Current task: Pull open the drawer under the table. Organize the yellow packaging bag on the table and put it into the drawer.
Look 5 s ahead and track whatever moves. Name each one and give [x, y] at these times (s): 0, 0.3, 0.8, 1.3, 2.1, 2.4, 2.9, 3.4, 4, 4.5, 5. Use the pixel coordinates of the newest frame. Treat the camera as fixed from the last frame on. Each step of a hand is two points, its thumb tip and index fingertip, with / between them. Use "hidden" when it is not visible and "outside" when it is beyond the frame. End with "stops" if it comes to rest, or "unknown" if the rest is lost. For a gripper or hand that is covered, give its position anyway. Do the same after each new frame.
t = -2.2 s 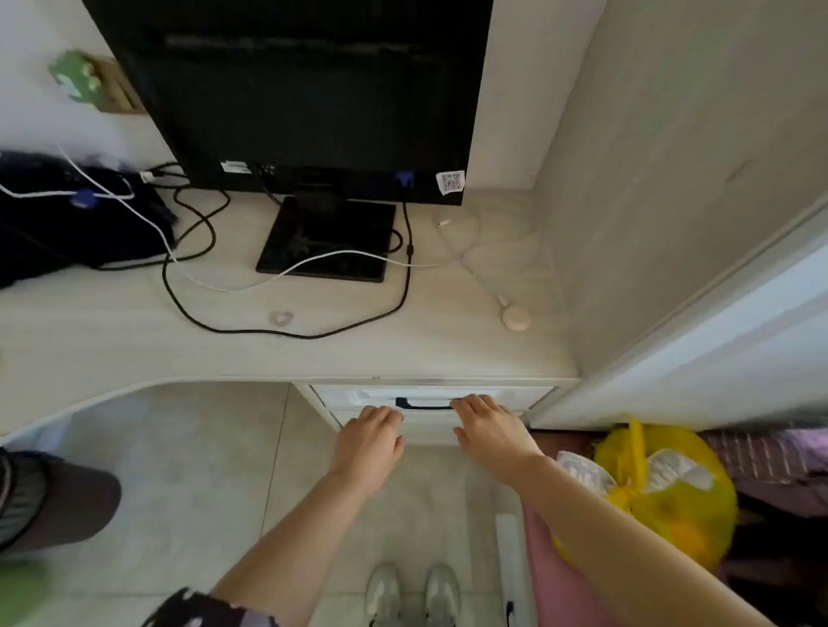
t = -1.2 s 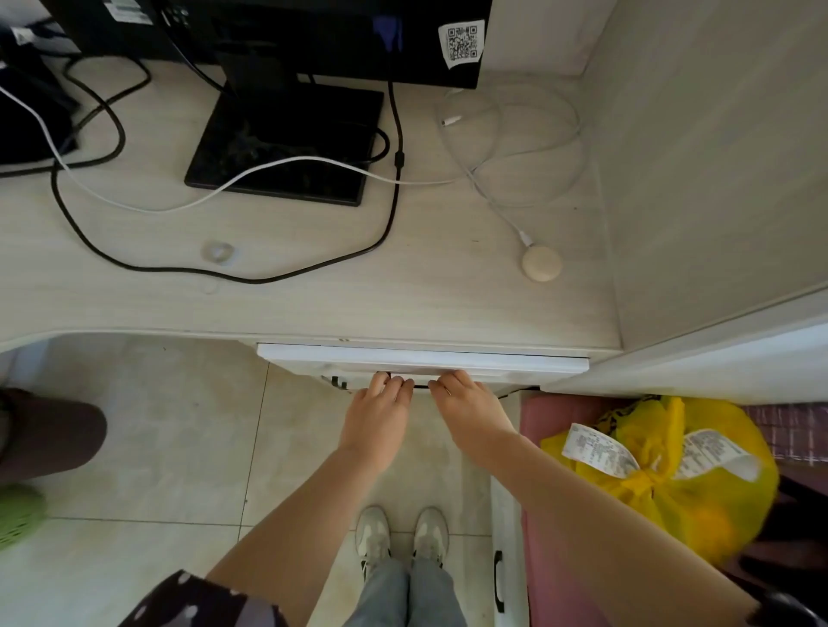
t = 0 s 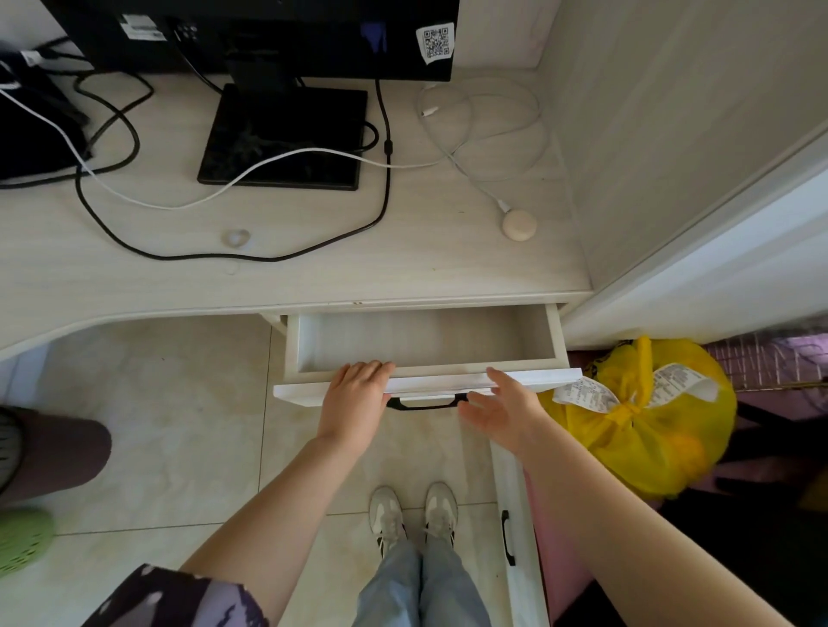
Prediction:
white desk drawer with black handle: [427, 354] [426, 362] [429, 380] [427, 394] [428, 401] [433, 370] [433, 370] [433, 370] hidden hidden hidden
left hand: [381, 412]/[388, 379] [380, 433]/[387, 400] [380, 499]/[389, 456] [375, 553]/[386, 502] [374, 508]/[375, 475] [274, 521]/[280, 501] outside outside outside outside outside
right hand: [478, 371]/[481, 383] [486, 391]/[488, 391] [497, 454]/[497, 452] [501, 497]/[501, 491] [467, 493]/[474, 492] [385, 457]/[400, 431] [100, 522]/[117, 490] outside outside outside outside

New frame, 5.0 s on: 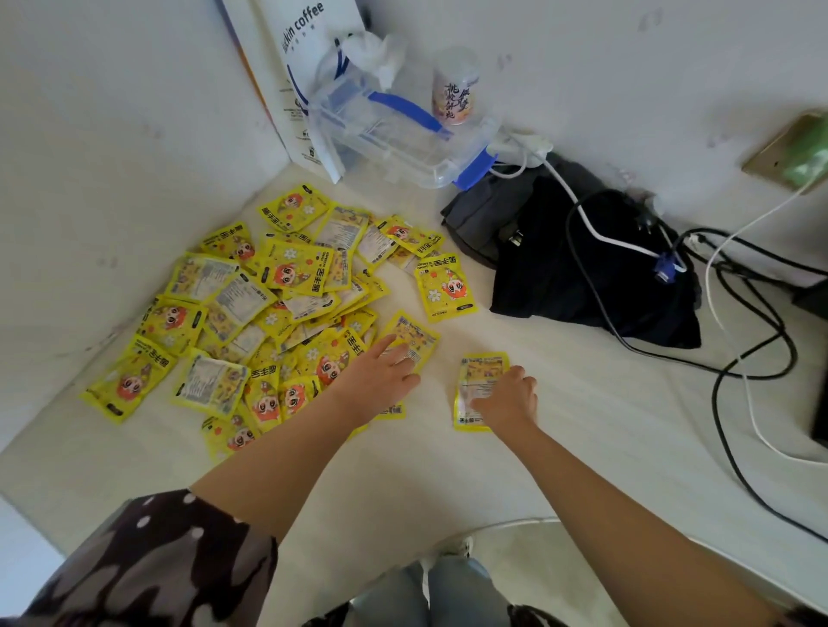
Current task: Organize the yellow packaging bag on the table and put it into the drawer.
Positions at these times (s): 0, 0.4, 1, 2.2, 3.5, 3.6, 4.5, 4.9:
bunch of yellow packets, shiny label side up: [409, 344] [412, 348] [314, 331] [341, 362] [303, 271] [302, 271] [295, 276] [292, 276]
bunch of yellow packets, label side up: [480, 390] [483, 394] [446, 364] [410, 349] [449, 291] [445, 291] [433, 302] [430, 305]
left hand: [364, 396]/[383, 387] [371, 375]/[377, 378] [312, 323]/[308, 332] [339, 357]/[323, 355] [289, 258]/[296, 231] [291, 257]/[296, 238] [290, 268]/[291, 241] [288, 264]/[286, 241]
right hand: [471, 403]/[509, 382] [489, 405]/[503, 391] [443, 367]/[458, 356] [398, 355]/[423, 347] [441, 288]/[462, 282] [440, 291]/[466, 280] [434, 305]/[447, 294] [431, 311]/[444, 302]

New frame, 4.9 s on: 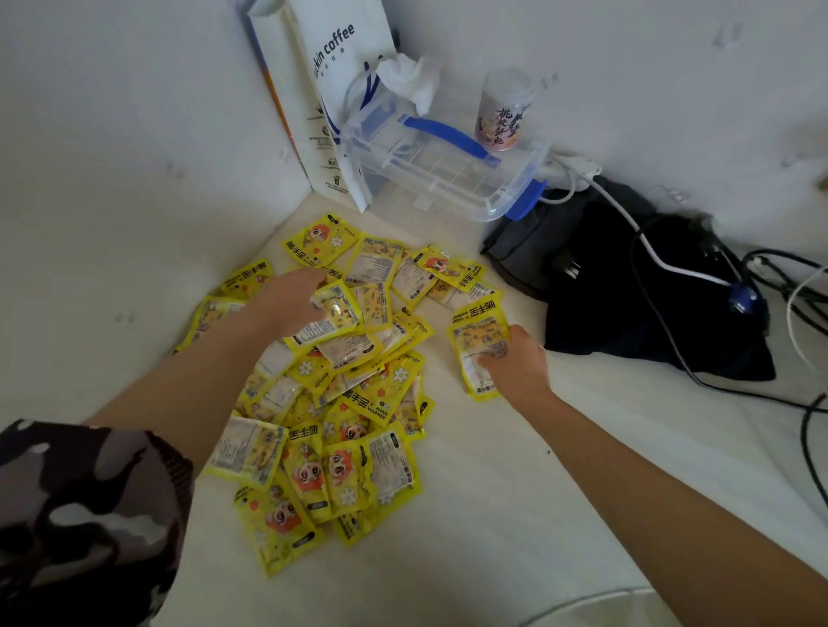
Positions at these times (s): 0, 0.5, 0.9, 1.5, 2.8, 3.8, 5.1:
bunch of yellow packets, shiny label side up: [325, 318] [400, 372] [626, 607] outside outside outside outside
bunch of yellow packets, label side up: [481, 346] [546, 430] outside outside outside outside outside
left hand: [325, 308]/[320, 282] [400, 348]/[391, 330] [578, 529]/[563, 506] outside outside outside outside
right hand: [486, 354]/[498, 343] [539, 411]/[557, 403] [691, 604]/[709, 595] outside outside outside outside

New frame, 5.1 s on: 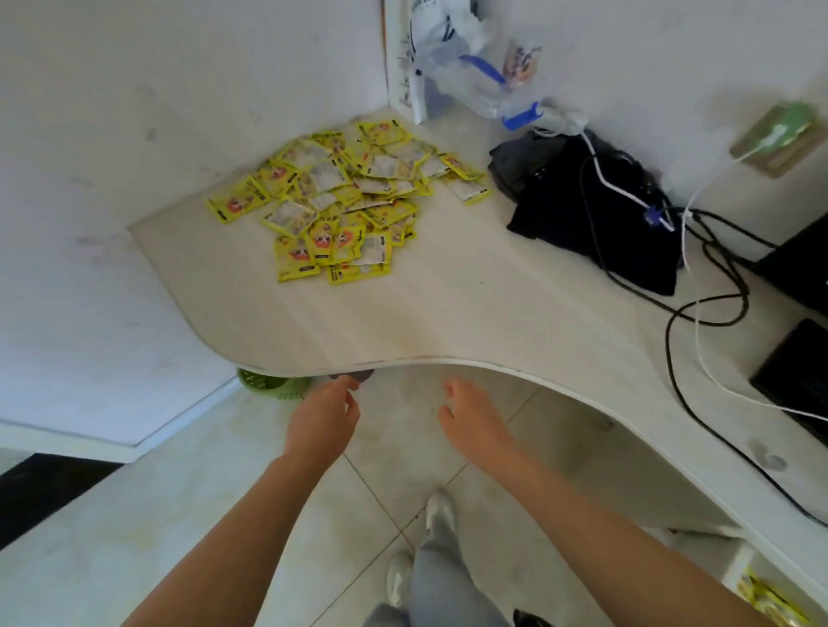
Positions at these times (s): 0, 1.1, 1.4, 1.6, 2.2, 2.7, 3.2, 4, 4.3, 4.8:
bunch of yellow packets, cartoon side up: [296, 257] [279, 223] [274, 227] [263, 229] [253, 178] [276, 191] [263, 185] [228, 176] [235, 186] [251, 204]
fanned bunch of yellow packets, cartoon side up: [348, 242] [326, 208] [324, 211] [325, 210] [315, 167] [293, 187] [294, 187] [338, 198] [335, 217] [335, 221]
left hand: [352, 396]/[357, 382] [304, 247]/[274, 244] [299, 263]/[272, 240] [285, 265]/[266, 245] [266, 216]/[263, 199] [274, 217]/[298, 209] [273, 226]/[276, 207] [242, 207]/[229, 197] [245, 221]/[234, 212] [263, 241]/[254, 233]
right hand: [447, 404]/[445, 387] [330, 245]/[348, 220] [337, 251]/[347, 223] [334, 251]/[348, 232] [333, 204]/[342, 209] [318, 231]/[317, 230] [305, 226]/[324, 218] [363, 238]/[370, 235] [361, 252]/[362, 239] [361, 254]/[358, 239]

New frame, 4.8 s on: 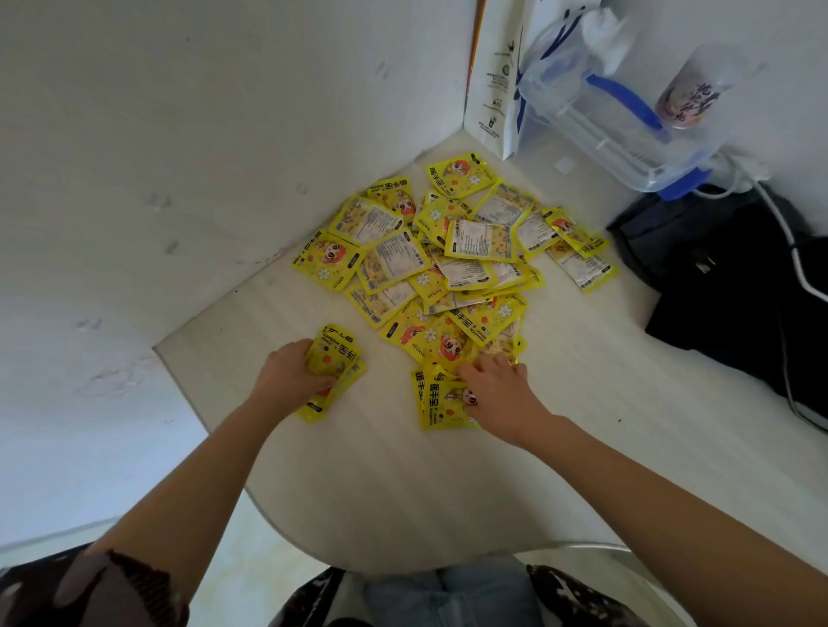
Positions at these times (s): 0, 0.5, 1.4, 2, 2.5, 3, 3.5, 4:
bunch of yellow packets, cartoon side up: [329, 370] [385, 421] outside outside outside outside outside outside
fanned bunch of yellow packets, cartoon side up: [452, 397] [488, 412] outside outside outside outside outside outside
left hand: [334, 381]/[319, 365] [390, 421]/[371, 396] outside/[477, 588] outside outside outside outside outside
right hand: [466, 398]/[457, 368] [487, 413]/[487, 368] outside outside outside outside outside outside

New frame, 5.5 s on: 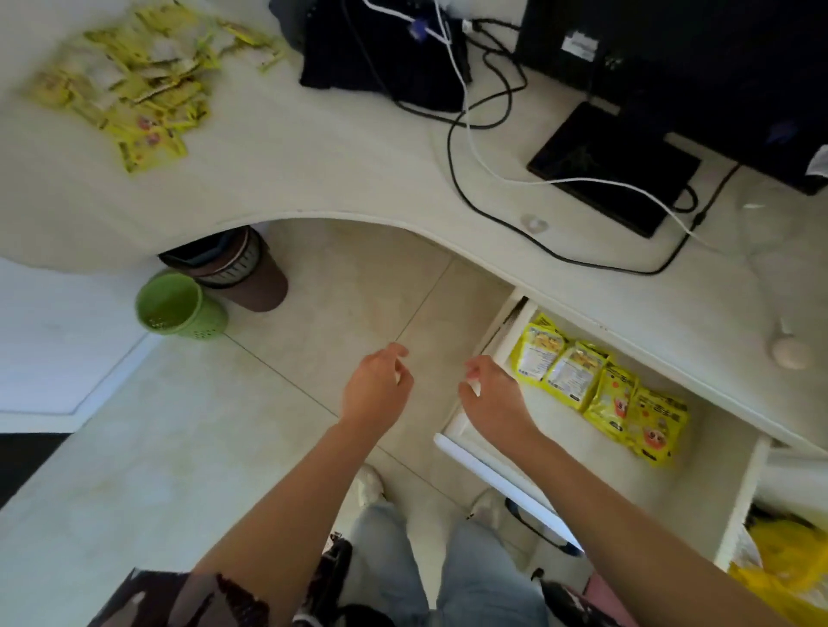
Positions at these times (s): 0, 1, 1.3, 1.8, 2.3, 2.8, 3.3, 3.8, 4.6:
small bunch of yellow packets, cartoon side up: [151, 149] [151, 149] [151, 149] [155, 146] [166, 154] [142, 166] [134, 111] [151, 128] [120, 128]
small bunch of yellow packets, label side up: [185, 112] [185, 112] [185, 112] [186, 115] [193, 122] [217, 112] [209, 91] [189, 100] [200, 97]
left hand: [404, 366]/[407, 351] [135, 202]/[137, 194] [115, 161]/[117, 154] [143, 137]/[132, 114] [161, 149]/[148, 122] [141, 156]/[120, 138] [133, 103]/[114, 92] [138, 109]/[137, 109] [111, 119]/[110, 89]
right hand: [466, 384]/[465, 367] [213, 177]/[218, 172] [188, 127]/[195, 124] [166, 91]/[196, 99] [173, 106]/[201, 94] [194, 109]/[232, 82] [196, 82]/[199, 82] [170, 84]/[181, 96] [178, 84]/[199, 90]

